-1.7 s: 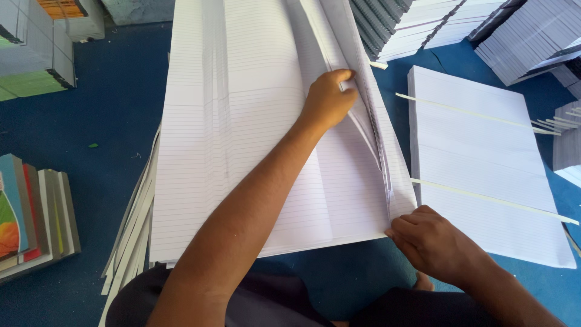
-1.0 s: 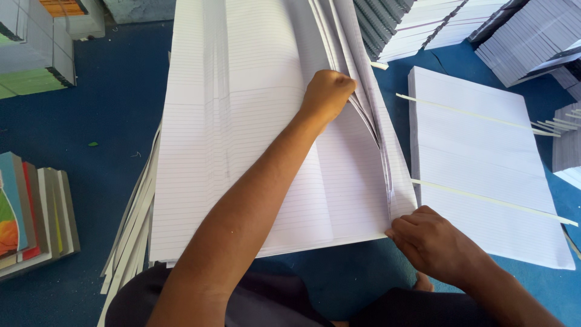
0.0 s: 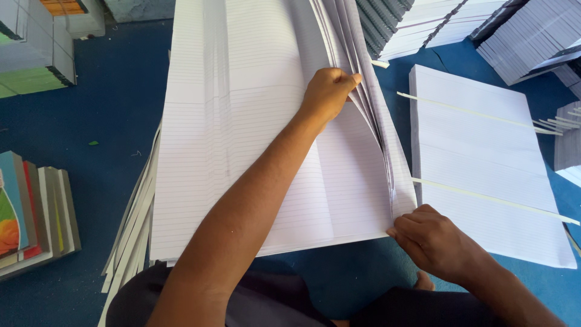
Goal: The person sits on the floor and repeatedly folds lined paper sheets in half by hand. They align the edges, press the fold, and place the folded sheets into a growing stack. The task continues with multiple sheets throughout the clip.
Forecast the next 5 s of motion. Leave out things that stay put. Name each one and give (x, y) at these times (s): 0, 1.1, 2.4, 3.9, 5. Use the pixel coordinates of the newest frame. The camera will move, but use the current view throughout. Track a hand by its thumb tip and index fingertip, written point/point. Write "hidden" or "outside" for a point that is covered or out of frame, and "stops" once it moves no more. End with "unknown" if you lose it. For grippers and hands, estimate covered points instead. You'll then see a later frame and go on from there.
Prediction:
bunch of lined paper sheets: (363, 114) (362, 113) (360, 114) (361, 114) (346, 113)
left hand: (361, 76)/(349, 95) (373, 81)/(360, 97) (344, 97)/(326, 50) (369, 89)/(345, 104) (350, 76)/(337, 88)
right hand: (389, 239)/(400, 241) (388, 240)/(397, 241) (388, 240)/(399, 242) (385, 241)/(395, 241) (367, 238)/(385, 249)

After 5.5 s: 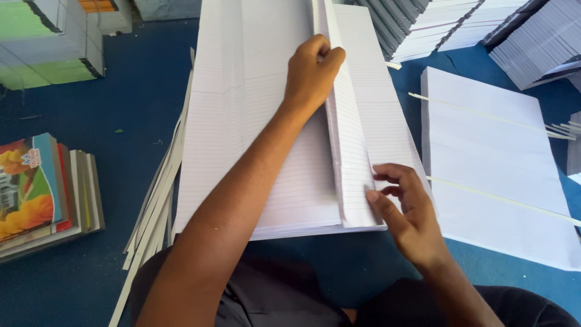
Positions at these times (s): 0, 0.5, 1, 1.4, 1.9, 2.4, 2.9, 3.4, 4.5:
bunch of lined paper sheets: (343, 109) (299, 108) (285, 109) (277, 108) (280, 104) stops
left hand: (338, 54)/(328, 69) (277, 60)/(270, 71) (254, 69)/(239, 64) (376, 65)/(373, 64) (398, 125)/(389, 131) (392, 121)/(383, 125) stops
right hand: (372, 193)/(375, 174) (308, 212)/(325, 168) (287, 215)/(296, 179) (284, 215)/(289, 179) (281, 212)/(288, 183) (322, 214)/(315, 196) (409, 181)/(418, 172) (416, 191)/(425, 199) (416, 193)/(426, 204)

